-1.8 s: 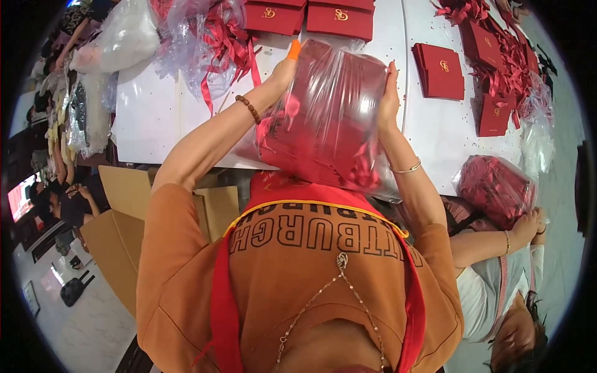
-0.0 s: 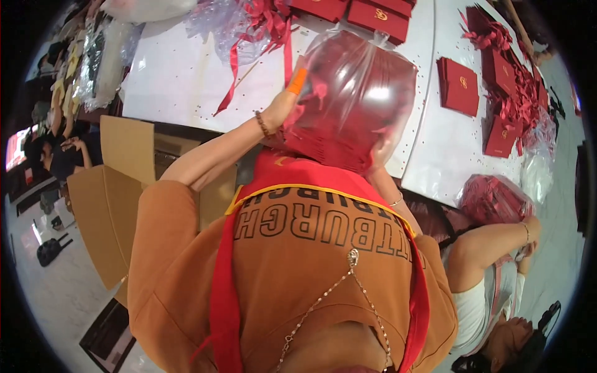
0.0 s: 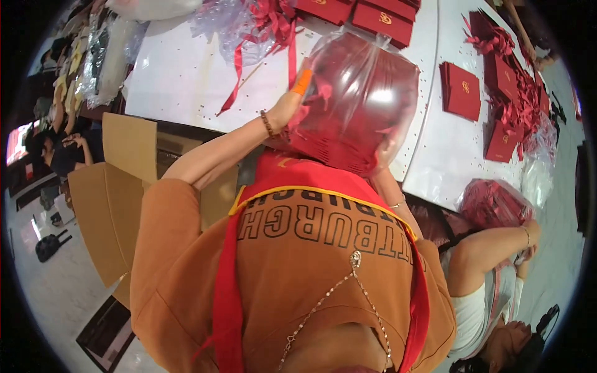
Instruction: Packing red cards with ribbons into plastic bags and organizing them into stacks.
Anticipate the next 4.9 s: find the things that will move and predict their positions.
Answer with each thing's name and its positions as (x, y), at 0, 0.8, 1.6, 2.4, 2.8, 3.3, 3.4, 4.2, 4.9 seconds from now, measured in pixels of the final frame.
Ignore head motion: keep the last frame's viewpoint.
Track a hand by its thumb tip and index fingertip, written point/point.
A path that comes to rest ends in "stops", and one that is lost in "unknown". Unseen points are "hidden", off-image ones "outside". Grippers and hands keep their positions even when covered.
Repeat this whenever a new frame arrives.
clear plastic bag of red cards with ribbons: (353, 104) (346, 103) (345, 99) (345, 100) (319, 71) (308, 75) (306, 75) (305, 75) (314, 82)
thin wooden stick: (249, 76) (253, 66) hidden (255, 131) (256, 119) (259, 102) (269, 104) (238, 68) (218, 47)
left hand: (303, 74)/(309, 76) (251, 73)/(253, 67) (262, 61)/(266, 59) (256, 102)/(262, 104) (251, 83)/(258, 78) (254, 103)/(253, 99) (261, 100)/(260, 96) (291, 118)/(290, 114) (216, 48)/(216, 46)
right hand: (411, 118)/(399, 107) (415, 132)/(423, 119) (349, 134)/(384, 96) (366, 149)/(365, 138) (338, 137)/(338, 112) (311, 65)/(325, 24) (310, 66)/(323, 26) (315, 64)/(327, 25) (333, 69)/(330, 34)

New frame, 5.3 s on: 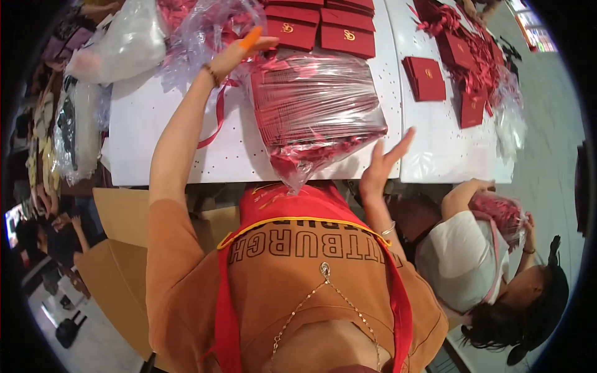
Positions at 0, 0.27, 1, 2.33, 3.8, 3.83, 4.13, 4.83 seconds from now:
clear plastic bag of red cards with ribbons: (315, 110) (323, 122) (329, 128) (330, 126) (331, 122) (334, 119) (315, 101) (320, 108)
thin wooden stick: (194, 102) (194, 106) (196, 115) stops
left hand: (260, 36)/(273, 43) (306, 74)/(296, 85) (299, 97)/(297, 100) (287, 59)/(308, 77) (286, 80)/(290, 88) (289, 73)/(289, 82) (335, 90)/(338, 58) (315, 113)/(307, 74)
right hand: (378, 137)/(407, 127) (356, 132)/(360, 128) (380, 101)/(383, 95) (383, 95)/(374, 87) (382, 133)/(357, 126) (386, 131)/(357, 121) (341, 125)/(336, 119) (328, 75)/(329, 48)

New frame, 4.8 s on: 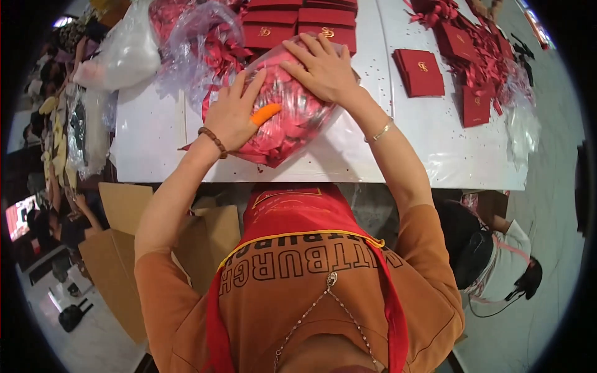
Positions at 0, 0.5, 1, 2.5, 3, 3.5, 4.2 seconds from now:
clear plastic bag of red cards with ribbons: (280, 104) (310, 99) (320, 103) (302, 113) (301, 115) (317, 120) (308, 98)
left hand: (275, 110)/(264, 71) (305, 89)/(286, 59) (282, 80)/(308, 81) (352, 158)/(341, 105) (348, 167)/(350, 120) (268, 77)/(303, 80) (250, 65)/(265, 54)
right hand: (290, 70)/(292, 43) (340, 48)/(339, 30) (348, 96)/(345, 71) (324, 68)/(325, 46) (311, 60)/(315, 33) (361, 92)/(328, 93) (373, 96)/(359, 77)

